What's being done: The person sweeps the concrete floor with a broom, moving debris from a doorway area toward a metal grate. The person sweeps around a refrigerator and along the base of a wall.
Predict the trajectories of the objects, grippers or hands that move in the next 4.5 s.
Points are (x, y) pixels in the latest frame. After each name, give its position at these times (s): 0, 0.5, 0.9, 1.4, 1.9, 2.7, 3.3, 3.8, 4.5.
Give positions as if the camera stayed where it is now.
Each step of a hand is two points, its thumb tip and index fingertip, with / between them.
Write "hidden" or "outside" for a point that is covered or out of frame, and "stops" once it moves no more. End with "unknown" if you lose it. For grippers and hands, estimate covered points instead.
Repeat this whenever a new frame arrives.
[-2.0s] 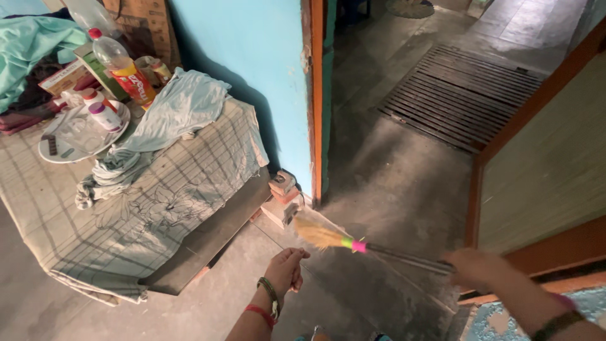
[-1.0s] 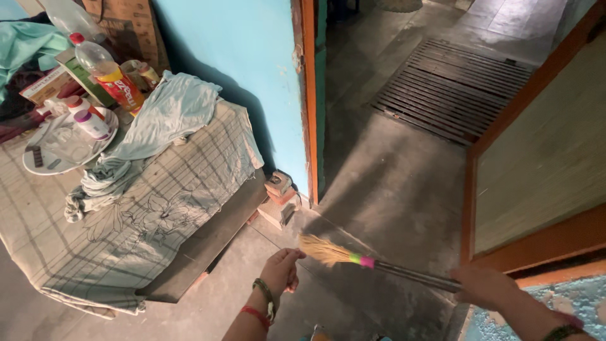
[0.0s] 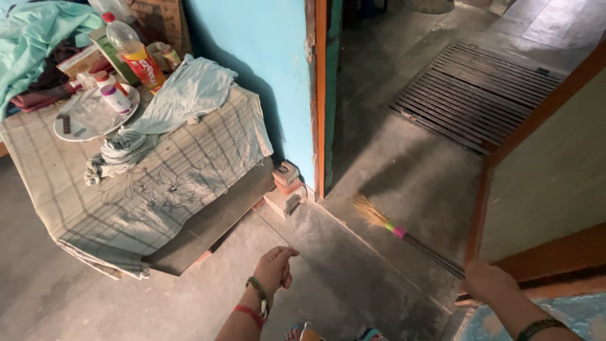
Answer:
grass broom with pink handle: (421, 247) (408, 254) (388, 250) (395, 240) (416, 251) (398, 233) (315, 245) (340, 235) (372, 240)
left hand: (290, 249)/(297, 256) (286, 256)/(293, 263) (282, 262)/(290, 270) (275, 271)/(284, 276) (287, 259)/(296, 266) (249, 218)/(256, 227) (223, 222)/(231, 232) (232, 219)/(240, 229) (241, 211)/(248, 221)
right hand: (465, 286)/(475, 290) (448, 286)/(458, 283) (424, 280)/(439, 283) (436, 275)/(448, 273) (457, 290)/(463, 290) (412, 270)/(415, 283) (307, 235)/(309, 238) (326, 243)/(325, 248) (360, 258)/(359, 263)

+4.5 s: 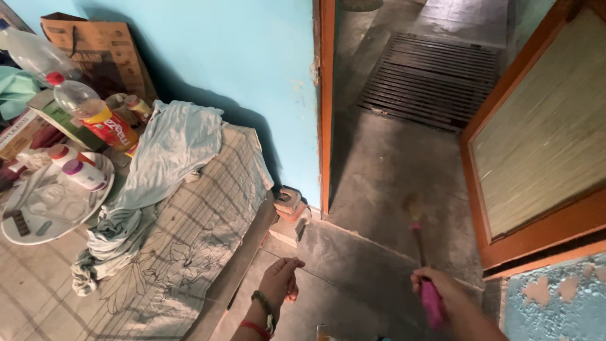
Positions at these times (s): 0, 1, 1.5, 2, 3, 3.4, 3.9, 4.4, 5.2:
grass broom with pink handle: (420, 248) (449, 278) (441, 261) (476, 267) (468, 236) (502, 247) (444, 213) (424, 229) (430, 241)
left hand: (295, 260)/(302, 268) (320, 248)/(327, 257) (340, 242)/(346, 251) (382, 247)/(387, 256) (404, 245)/(409, 253) (386, 233)/(391, 240) (347, 215)/(353, 223) (327, 217)/(335, 223) (329, 220)/(336, 227)
right hand: (416, 270)/(415, 275) (434, 298)/(432, 302) (452, 286)/(450, 291) (469, 287)/(470, 294) (479, 260)/(478, 264) (486, 255)/(487, 258) (458, 234)/(458, 240) (427, 246)/(427, 250) (423, 249)/(421, 248)

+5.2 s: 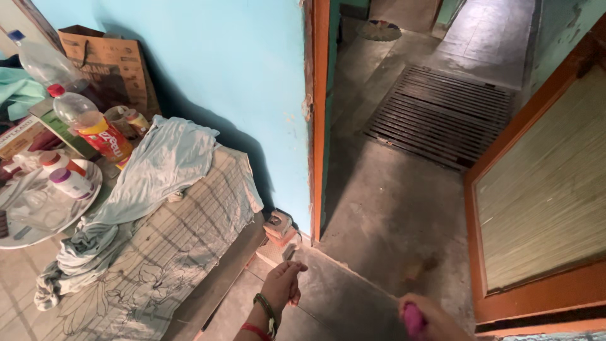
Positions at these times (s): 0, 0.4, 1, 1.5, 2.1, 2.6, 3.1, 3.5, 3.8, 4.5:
grass broom with pink handle: (412, 296) (411, 264) (376, 258) (369, 292) (397, 277) (373, 256) (388, 264) (395, 277) (417, 261) (408, 259)
left hand: (297, 263)/(305, 271) (297, 262)/(306, 269) (291, 257)/(299, 266) (286, 261)/(296, 268) (291, 261)/(300, 270) (290, 258)/(299, 266) (295, 258)/(303, 265) (296, 255)/(304, 263) (300, 255)/(307, 265) (330, 242)/(335, 251)
right hand: (403, 305)/(402, 302) (418, 287)/(416, 292) (380, 277)/(382, 284) (359, 281)/(362, 288) (385, 288)/(385, 296) (391, 295)/(400, 279) (408, 303)/(407, 290) (426, 312)/(421, 293) (431, 302)/(434, 291) (426, 292)/(427, 292)

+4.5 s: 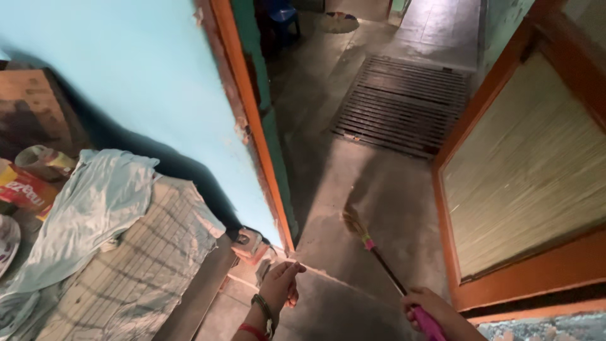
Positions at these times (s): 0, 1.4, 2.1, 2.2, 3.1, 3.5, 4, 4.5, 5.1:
grass broom with pink handle: (383, 264) (462, 246) (438, 232) (439, 229) (401, 246) (363, 231) (346, 251) (375, 245) (373, 232)
left hand: (296, 264)/(304, 272) (371, 243)/(376, 251) (363, 239)/(369, 249) (361, 236)/(366, 245) (312, 242)/(319, 252) (293, 245)/(299, 255) (292, 250)/(300, 259) (289, 246)/(296, 256) (289, 244)/(296, 254)
right hand: (404, 298)/(406, 297) (468, 282)/(473, 277) (457, 259)/(457, 266) (456, 261)/(455, 269) (397, 263)/(400, 268) (378, 256)/(379, 256) (342, 269)/(346, 276) (370, 261)/(371, 268) (388, 261)/(390, 264)

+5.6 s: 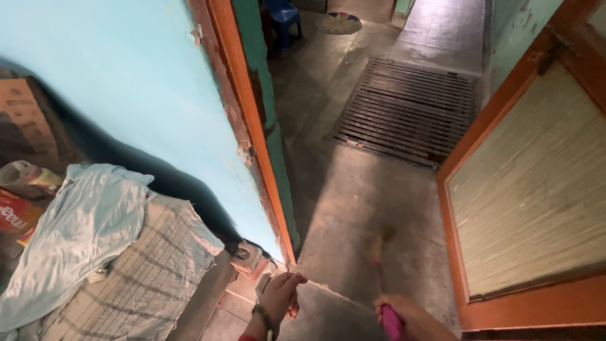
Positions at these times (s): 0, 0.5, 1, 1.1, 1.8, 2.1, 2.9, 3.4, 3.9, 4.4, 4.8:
grass broom with pink handle: (381, 280) (420, 261) (381, 258) (369, 252) (414, 267) (409, 243) (413, 194) (409, 174) (408, 186) (395, 167) (415, 174)
left hand: (296, 274)/(305, 283) (296, 267)/(305, 277) (291, 269)/(299, 281) (291, 268)/(299, 279) (292, 262)/(300, 272) (297, 256)/(306, 265) (345, 211)/(352, 216) (352, 207)/(359, 210) (352, 196)/(359, 201) (343, 196)/(350, 201) (348, 182)/(354, 187)
right hand: (381, 297)/(381, 304) (418, 279)/(420, 284) (392, 285)/(394, 285) (387, 281)/(389, 281) (452, 300)/(453, 299) (462, 264)/(459, 255) (459, 178)/(452, 179) (436, 155)/(428, 154) (439, 159)/(431, 159) (427, 160)/(420, 157) (447, 149)/(440, 149)

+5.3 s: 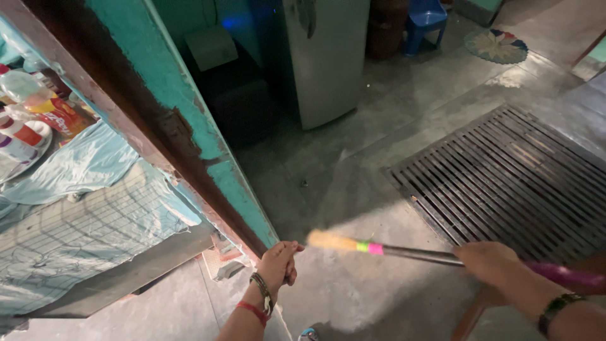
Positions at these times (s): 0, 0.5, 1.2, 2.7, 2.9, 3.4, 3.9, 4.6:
grass broom with pink handle: (409, 254) (421, 254) (402, 266) (404, 272) (414, 259) (430, 271) (397, 221) (313, 206)
left hand: (294, 243)/(302, 252) (294, 244)/(301, 252) (291, 249)/(299, 257) (300, 246)/(307, 254) (301, 247)/(308, 255) (318, 242)/(324, 249) (365, 232)/(364, 244) (290, 240)/(283, 231)
right hand: (462, 262)/(466, 266) (467, 263)/(464, 262) (447, 281)/(450, 271) (442, 293)/(449, 286) (452, 284)/(459, 282) (479, 294)/(483, 287) (408, 255)/(410, 259) (399, 258)/(402, 245)

